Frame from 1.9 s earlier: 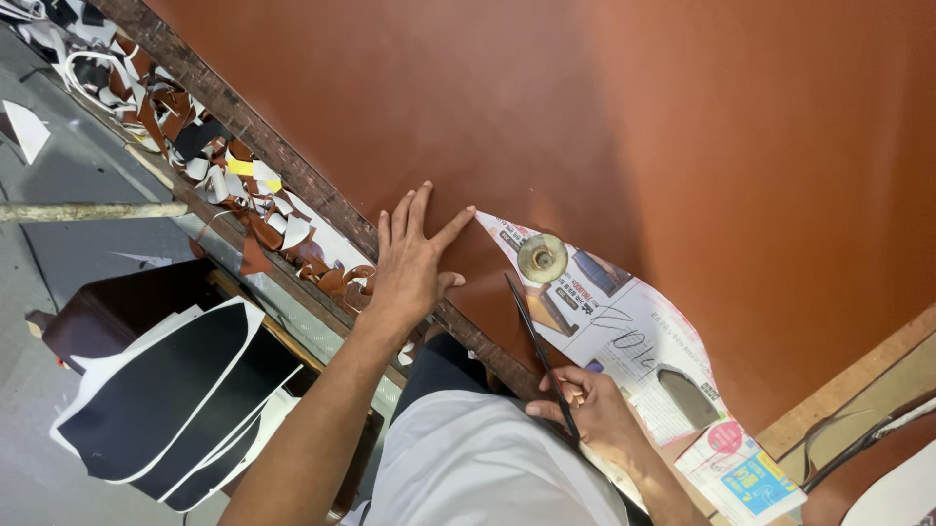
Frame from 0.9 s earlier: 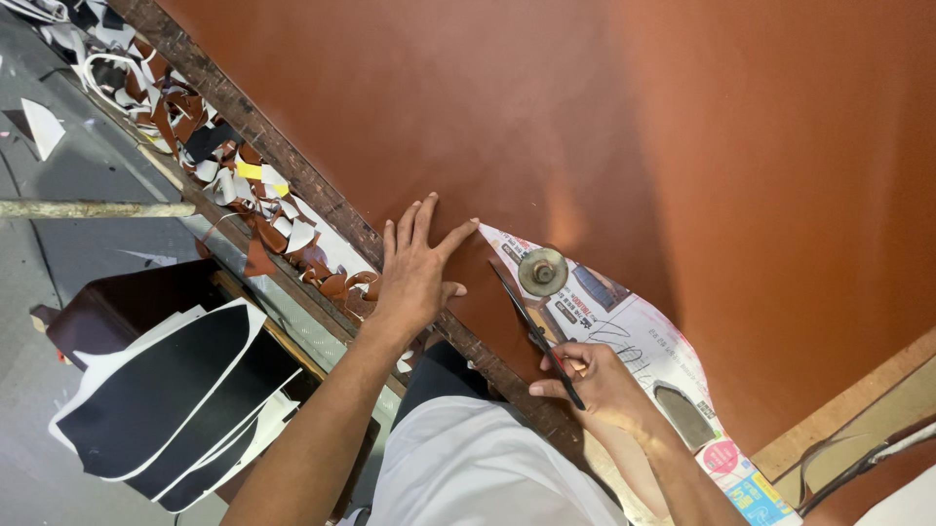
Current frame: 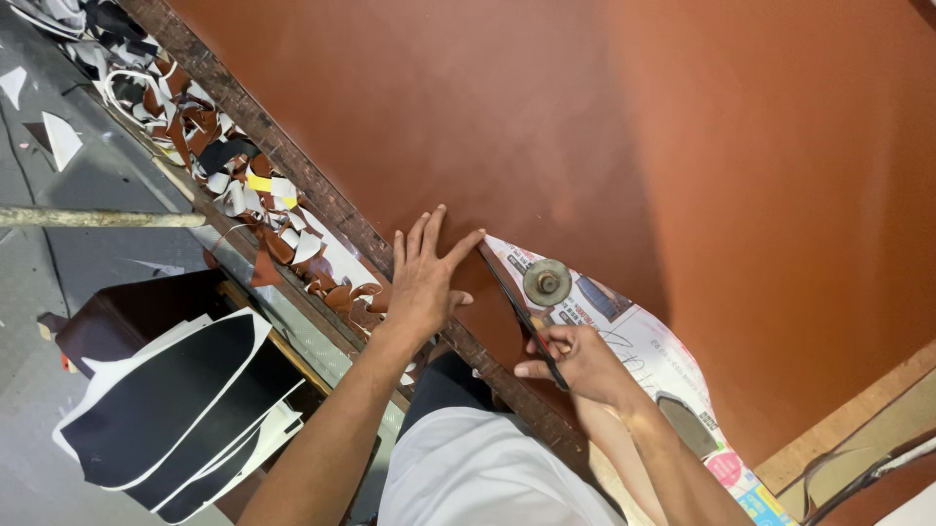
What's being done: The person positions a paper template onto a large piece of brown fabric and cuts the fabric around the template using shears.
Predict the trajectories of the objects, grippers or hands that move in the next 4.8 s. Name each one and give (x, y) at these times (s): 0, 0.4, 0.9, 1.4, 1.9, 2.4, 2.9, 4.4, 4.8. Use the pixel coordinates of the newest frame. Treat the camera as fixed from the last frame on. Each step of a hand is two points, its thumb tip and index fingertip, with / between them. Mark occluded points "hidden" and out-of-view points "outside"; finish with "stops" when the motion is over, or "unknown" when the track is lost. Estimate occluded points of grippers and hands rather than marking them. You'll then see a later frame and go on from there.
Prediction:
black shears with red handle: (528, 323) (531, 314) (528, 296) (546, 316) outside outside outside outside outside
left hand: (467, 304)/(480, 229) (474, 300)/(441, 209) (486, 300)/(438, 212) (492, 299)/(446, 218) (519, 394)/(547, 364) (618, 485)/(650, 491) (611, 480)/(658, 486) stops
right hand: (516, 371)/(531, 360) (515, 357)/(532, 343) (515, 343)/(534, 327) (535, 350)/(561, 347) outside outside outside outside outside

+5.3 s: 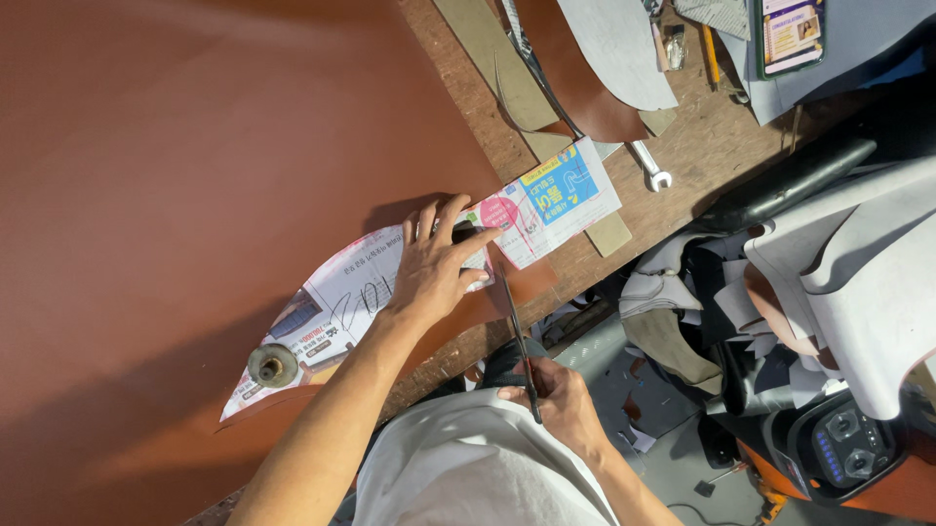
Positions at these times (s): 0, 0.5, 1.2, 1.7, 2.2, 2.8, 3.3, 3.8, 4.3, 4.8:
black shears with red handle: (524, 352) (529, 352) (572, 343) (570, 348) (557, 344) (546, 328) (545, 328) (536, 321) stops
left hand: (483, 279)/(498, 232) (483, 282)/(498, 232) (482, 277)/(498, 233) (479, 279)/(495, 236) (478, 279)/(495, 235) (479, 278)/(492, 227) (479, 279)/(483, 223) (472, 253)/(481, 224) (461, 256)/(480, 225) (457, 254)/(480, 224)
right hand: (503, 394)/(520, 375) (518, 404)/(528, 388) (582, 397)/(580, 369) (569, 395)/(574, 373) (559, 394)/(566, 373) (547, 384)/(555, 359) (542, 380)/(553, 356) (531, 375)/(542, 353) (526, 372)/(538, 352) (524, 371)/(537, 356)

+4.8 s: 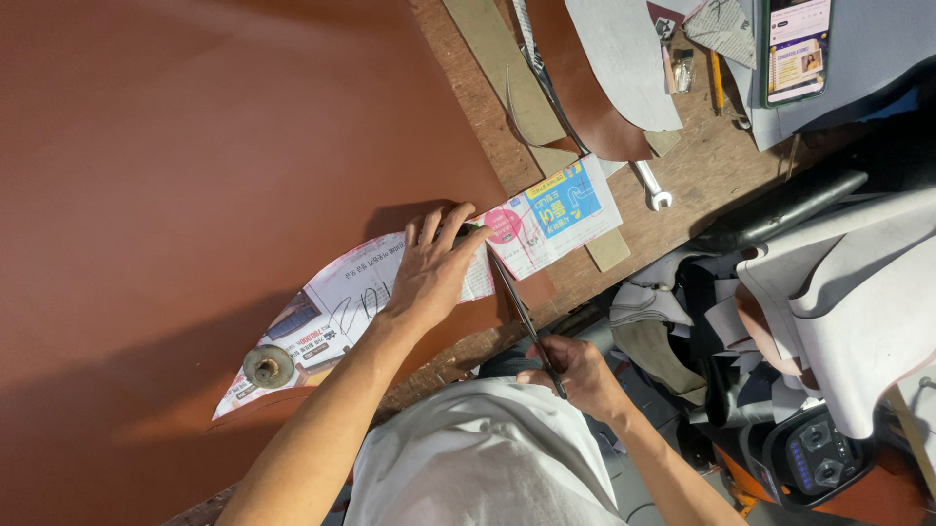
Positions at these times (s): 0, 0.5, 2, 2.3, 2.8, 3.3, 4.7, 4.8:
black shears with red handle: (529, 324) (554, 392) (522, 340) (543, 359) (631, 371) (646, 222) (620, 140) (622, 138)
left hand: (460, 259)/(485, 230) (460, 259)/(483, 228) (466, 264)/(483, 229) (470, 273)/(492, 231) (531, 346)/(540, 316) (525, 257)/(487, 230) (547, 232)/(520, 209) (546, 232)/(520, 209)
right hand: (520, 379)/(532, 363) (551, 446)/(555, 423) (504, 388)/(521, 370) (527, 411)/(543, 395) (601, 416)/(618, 402) (680, 279)/(686, 247) (669, 162)/(654, 138) (666, 161)/(655, 140)

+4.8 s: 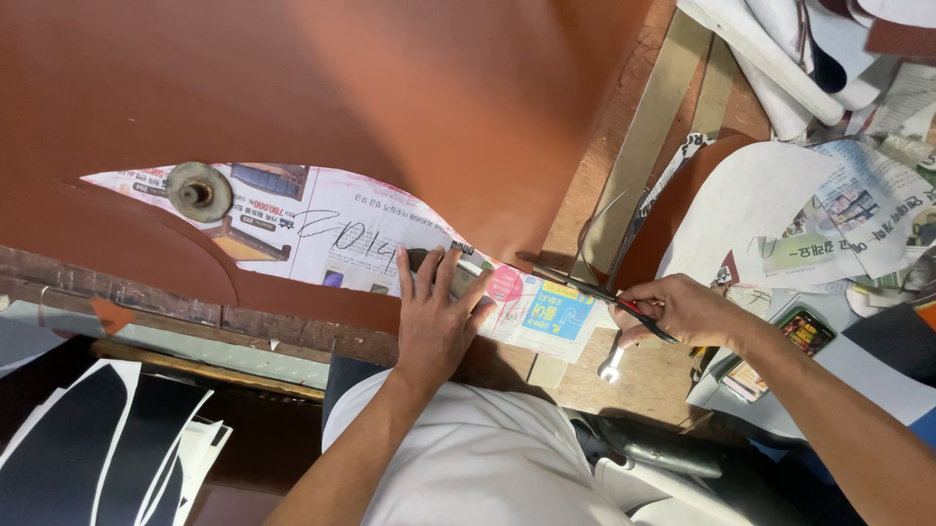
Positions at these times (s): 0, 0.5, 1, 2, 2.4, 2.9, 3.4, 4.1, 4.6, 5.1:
black shears with red handle: (600, 294) (594, 293) (577, 291) (549, 292) (540, 293) (515, 274) (501, 250) (501, 221) (471, 193) (457, 170)
right hand: (613, 340)/(617, 317) (608, 347)/(613, 317) (590, 349)/(591, 313) (557, 353)/(562, 322) (539, 353)/(546, 319) (517, 335)/(521, 302) (509, 311)/(511, 282) (513, 278)/(515, 250) (496, 254)/(504, 229) (485, 227)/(487, 197)

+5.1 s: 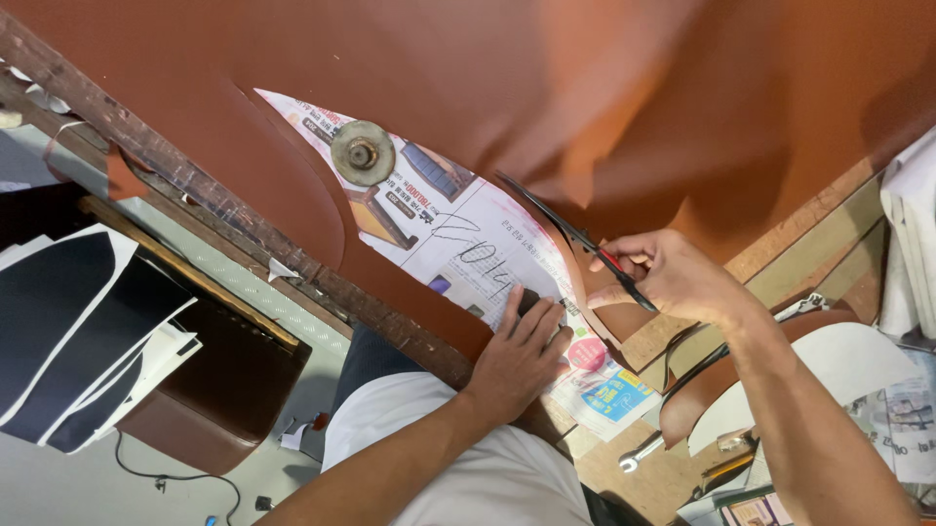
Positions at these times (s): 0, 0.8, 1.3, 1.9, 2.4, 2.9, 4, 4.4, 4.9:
black shears with red handle: (582, 243) (562, 209) (547, 202) (523, 182) (506, 168) (483, 157) (427, 128) (412, 120) (382, 107)
left hand: (564, 367)/(564, 329) (565, 363)/(567, 325) (413, 209)/(353, 116) (406, 205)/(361, 129) (410, 204)/(322, 113) (422, 210)/(315, 117) stops
right hand: (592, 303)/(594, 275) (570, 268)/(567, 239) (558, 266)/(562, 236) (530, 248)/(536, 220) (512, 230)/(519, 205) (492, 217)/(499, 192) (437, 193)/(443, 168) (422, 181)/(428, 155) (394, 165)/(400, 133)

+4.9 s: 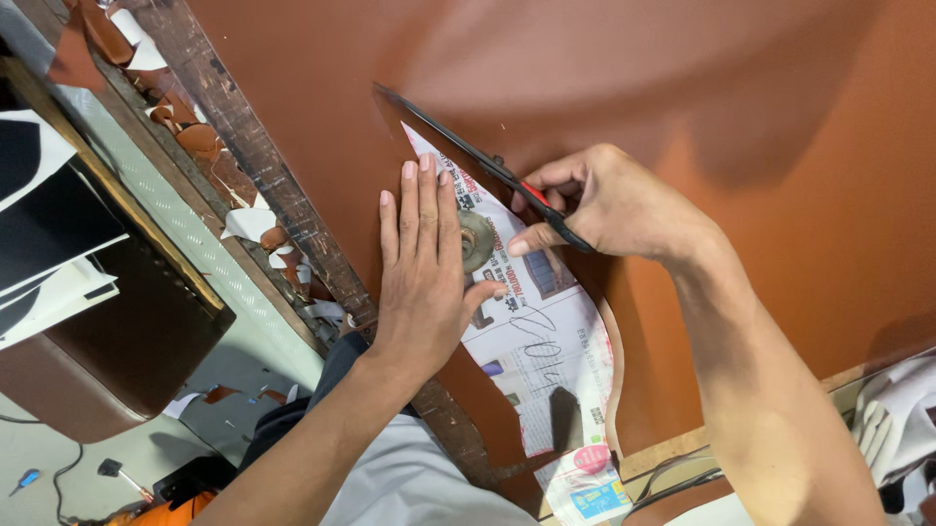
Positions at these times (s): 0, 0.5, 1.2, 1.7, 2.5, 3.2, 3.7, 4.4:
black shears with red handle: (500, 174) (554, 224) (560, 437) (590, 446) (707, 436) (678, 454) stops
round metal weight: (471, 240) (471, 240) (488, 214) (662, 352) (680, 379) stops
flat dark metal weight: (566, 421) (566, 421) (566, 421) (566, 421) (566, 421) (619, 423) outside outside
newspaper template: (532, 342) (532, 342) (532, 342) (532, 342) (532, 342) (532, 342) (532, 342) (557, 289)
left hand: (506, 293)/(443, 178) (502, 285)/(448, 168) (491, 232)/(495, 192) (677, 359)/(689, 359) (561, 346)/(580, 317) (555, 356)/(560, 296) (557, 351)/(562, 293) (541, 310)/(531, 293)
right hand: (512, 256)/(517, 214) (565, 339)/(577, 299) (536, 505)/(562, 481) (580, 515)/(596, 490) (677, 475)/(698, 467) (595, 428)/(616, 415) outside outside

